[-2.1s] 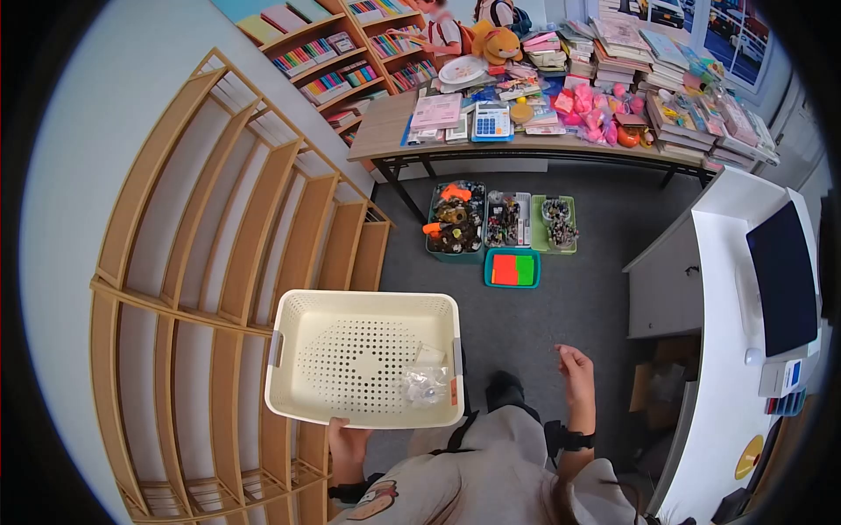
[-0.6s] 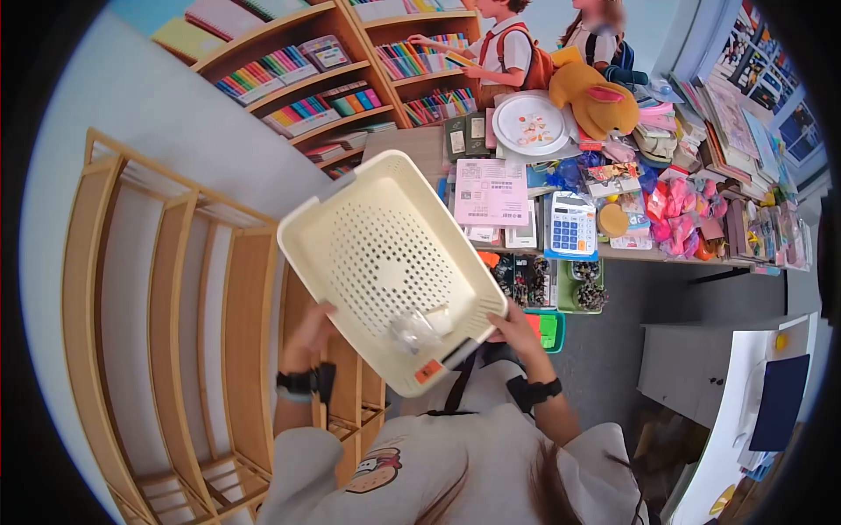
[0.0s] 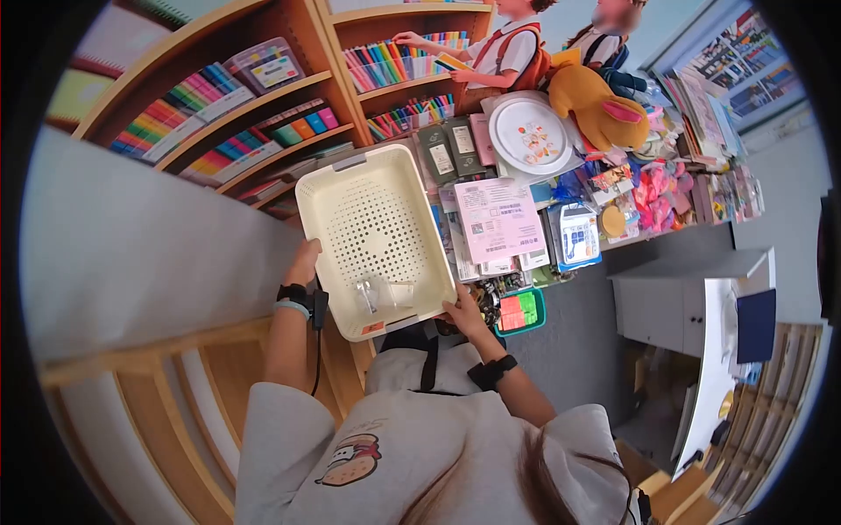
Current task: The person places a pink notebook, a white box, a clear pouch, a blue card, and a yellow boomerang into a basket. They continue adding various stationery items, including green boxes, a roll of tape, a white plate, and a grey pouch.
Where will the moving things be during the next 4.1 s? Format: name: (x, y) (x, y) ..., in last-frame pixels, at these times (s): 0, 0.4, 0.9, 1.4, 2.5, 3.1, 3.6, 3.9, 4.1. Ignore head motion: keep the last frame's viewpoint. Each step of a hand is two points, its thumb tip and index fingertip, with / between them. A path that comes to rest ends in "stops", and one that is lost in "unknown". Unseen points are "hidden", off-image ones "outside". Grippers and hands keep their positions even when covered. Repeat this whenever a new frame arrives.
pink notebook: (499, 218) (499, 218) (493, 234) (373, 230) stops
white box with printed text: (532, 256) (532, 256) (532, 256) (532, 256) (362, 240) stops
slim clear pen package: (463, 249) (463, 249) (463, 249) (463, 249) (463, 249) (470, 249) (412, 242) (416, 225) (416, 225)
left hand: (319, 247)/(324, 243) (323, 235)/(326, 231) (325, 238)/(323, 232) (317, 221)/(326, 227) stops
right hand: (443, 303)/(451, 278) (479, 260)/(464, 266) (500, 270)/(491, 267) (393, 260)/(400, 261) (416, 265)/(441, 245) (471, 273)/(470, 276) (409, 260)/(409, 271) (442, 241)/(442, 238) (463, 208)/(461, 212)

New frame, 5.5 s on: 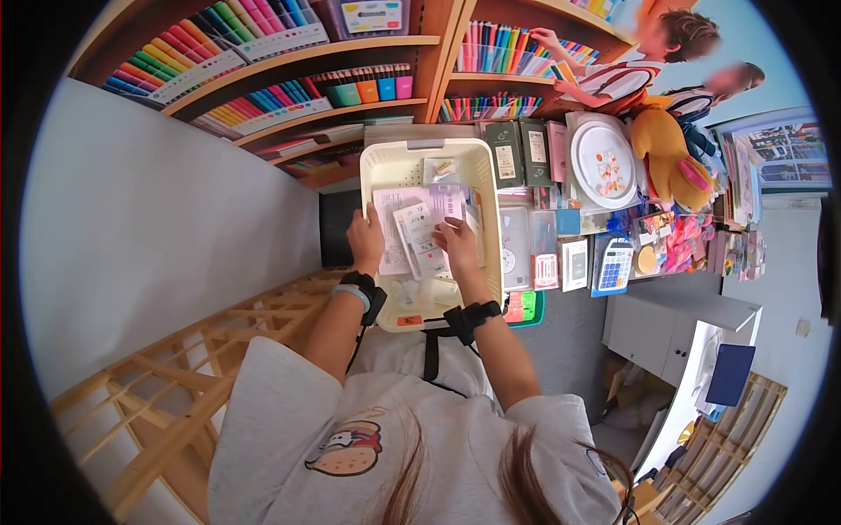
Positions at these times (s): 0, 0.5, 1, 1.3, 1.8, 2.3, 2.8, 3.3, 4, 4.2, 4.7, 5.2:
white box with printed text: (419, 240) (397, 249) (400, 241) stops
small purple packet: (448, 198) (448, 198) (452, 176) (416, 173) stops
clear case with red label: (544, 252) (544, 252) (544, 252) (544, 252) (544, 252) (541, 253) (540, 265) (546, 271) (467, 243) (475, 236) stops
white box with grey-green picture: (574, 265) (574, 265) (574, 265) (574, 265) (574, 265) (574, 265) (574, 265) (574, 265) (574, 265) (574, 265) (569, 280) (483, 288)
left hand: (370, 203)/(368, 214) (371, 203)/(370, 215) (372, 203)/(370, 215) (370, 203)/(368, 214) (369, 206)/(365, 217) (369, 203)/(361, 209) (399, 281)/(381, 260) (402, 280)/(396, 257) (399, 274)/(394, 257) (397, 269)/(392, 256) (394, 261)/(391, 257) (396, 261)/(395, 259)
right hand: (442, 221)/(442, 220) (420, 235)/(432, 233) (451, 174)/(459, 169) (435, 164)/(443, 154) (456, 187)/(456, 168) (540, 287)/(545, 294) (547, 299)/(536, 301) (554, 306)/(548, 302) (484, 287)/(476, 278) (505, 307)/(492, 294) (568, 300)/(559, 298) (506, 319)/(501, 306)

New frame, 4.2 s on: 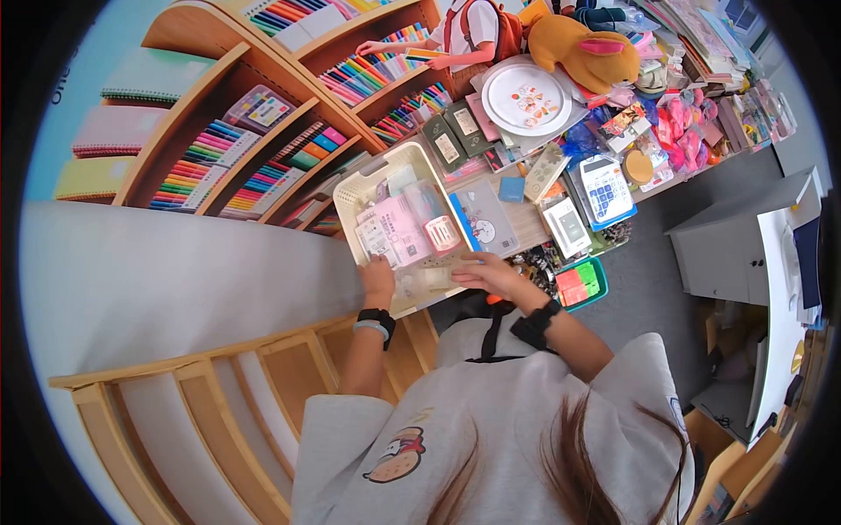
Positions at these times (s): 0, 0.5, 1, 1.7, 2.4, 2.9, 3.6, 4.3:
white box with grey-green picture: (568, 227) (567, 226) (437, 255) (429, 275) (421, 278) (412, 283) stops
clear pouch with blue zipper: (484, 220) (484, 220) (484, 220) (484, 220) (488, 220) (514, 220) (403, 230) (408, 230)
left hand: (390, 270)/(383, 261) (382, 263)/(382, 262) (382, 262)/(383, 262) (425, 269)/(425, 257) (412, 288)/(402, 265) (384, 292)/(370, 277) (395, 283)/(381, 266) (398, 282)/(390, 264)
right hand: (463, 265)/(460, 260) (567, 245)/(563, 248) (458, 274)/(461, 266) (464, 249)/(463, 244) (498, 248)/(524, 237) (557, 229)/(555, 231) (426, 254)/(430, 244) (511, 233)/(509, 228)

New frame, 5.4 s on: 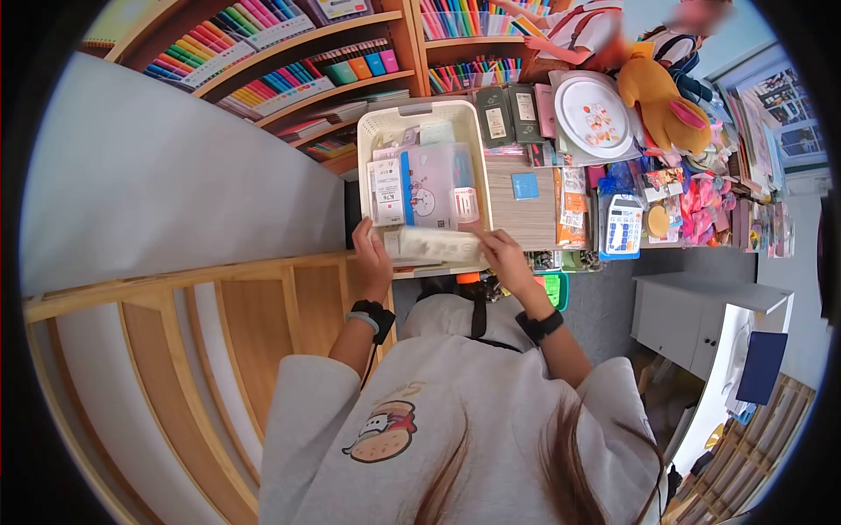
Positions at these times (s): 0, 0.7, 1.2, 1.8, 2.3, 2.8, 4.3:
small blue card: (526, 185) (520, 190) (517, 204) (514, 249) (472, 245) stops
orange and white stationery package: (570, 206) (570, 206) (570, 206) (570, 206) (579, 210) (561, 218) (427, 157)
left hand: (374, 236)/(369, 221) (410, 245)/(394, 223) (412, 240)/(399, 224) (413, 242)/(399, 225) (410, 241)/(398, 229) (408, 238)/(396, 229) (382, 233)/(375, 222)
right hand: (485, 247)/(478, 228) (508, 212)/(513, 189) (518, 215)/(536, 200) (521, 248)/(527, 256) (558, 242)/(571, 235) (543, 270)/(558, 255) (462, 155)/(465, 157)

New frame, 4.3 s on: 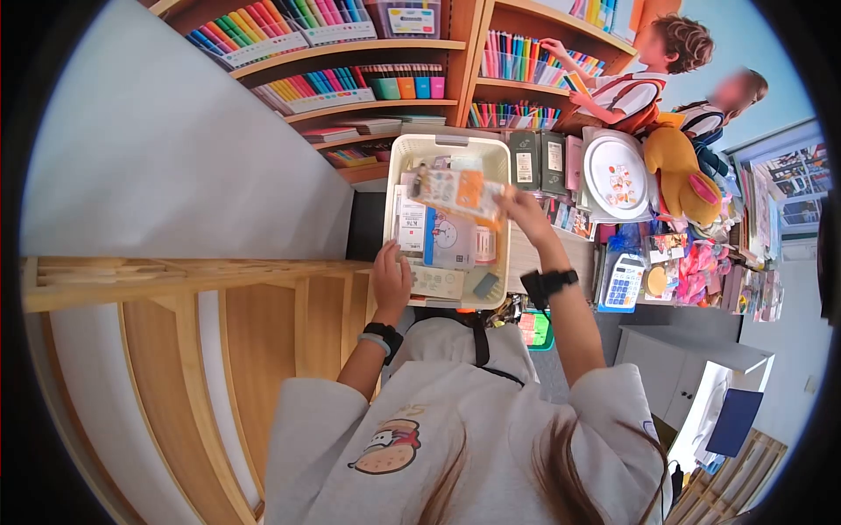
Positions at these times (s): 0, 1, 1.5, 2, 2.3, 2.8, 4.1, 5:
orange and white stationery package: (459, 192) (451, 170) stops
colorful illustrated box: (568, 217) (570, 210) (561, 260) (575, 274) (490, 268) (447, 285) stops
dark green box: (523, 160) (523, 160) (523, 160) (523, 160) (523, 160) (523, 160) (523, 160) (547, 241)
dark green box: (553, 163) (553, 163) (553, 163) (553, 163) (553, 163) (553, 163) (547, 162) (568, 250)
left hand: (403, 259)/(398, 247) (407, 260)/(403, 247) (435, 196)/(434, 183) (431, 195)/(429, 176) (407, 220)/(401, 205) (431, 296)/(417, 262) (441, 309)/(425, 263) (439, 303)/(427, 262)
right hand: (496, 198)/(496, 200) (579, 212)/(565, 216) (564, 261)/(555, 261) (573, 290)/(572, 282) (512, 279)/(515, 254) (483, 277)/(487, 283) (554, 174)/(542, 174) (579, 270)/(565, 263)

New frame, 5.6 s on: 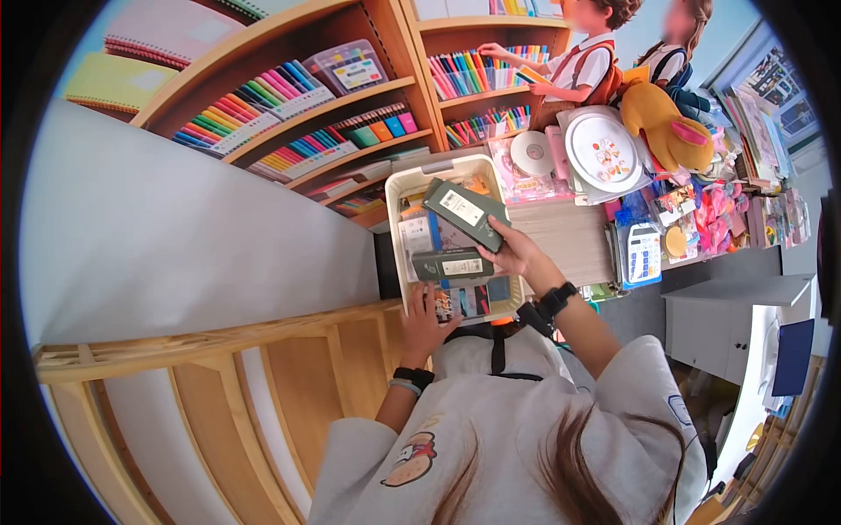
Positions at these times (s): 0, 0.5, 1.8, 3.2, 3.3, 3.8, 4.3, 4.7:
dark green box: (452, 265) (452, 265) (450, 263) (450, 247) stops
dark green box: (465, 213) (450, 183) (519, 257) (489, 232) stops
dark green box: (481, 206) (437, 193) (441, 185) stops
white tape roll: (532, 152) (532, 152) (532, 152) (532, 152) (532, 152) (532, 152) (527, 172) (476, 199)
left hand: (459, 319)/(430, 285) (459, 318)/(429, 284) (450, 309)/(422, 280) (465, 279)/(451, 258) (452, 281)/(439, 263) (425, 287)/(408, 269) stops
right hand: (494, 216)/(484, 219) (465, 186)/(473, 178) (537, 270)/(546, 255) (528, 285)/(525, 279) (539, 276)/(535, 273) (527, 185)/(537, 161) (526, 198)/(532, 176) (481, 239)/(484, 209)

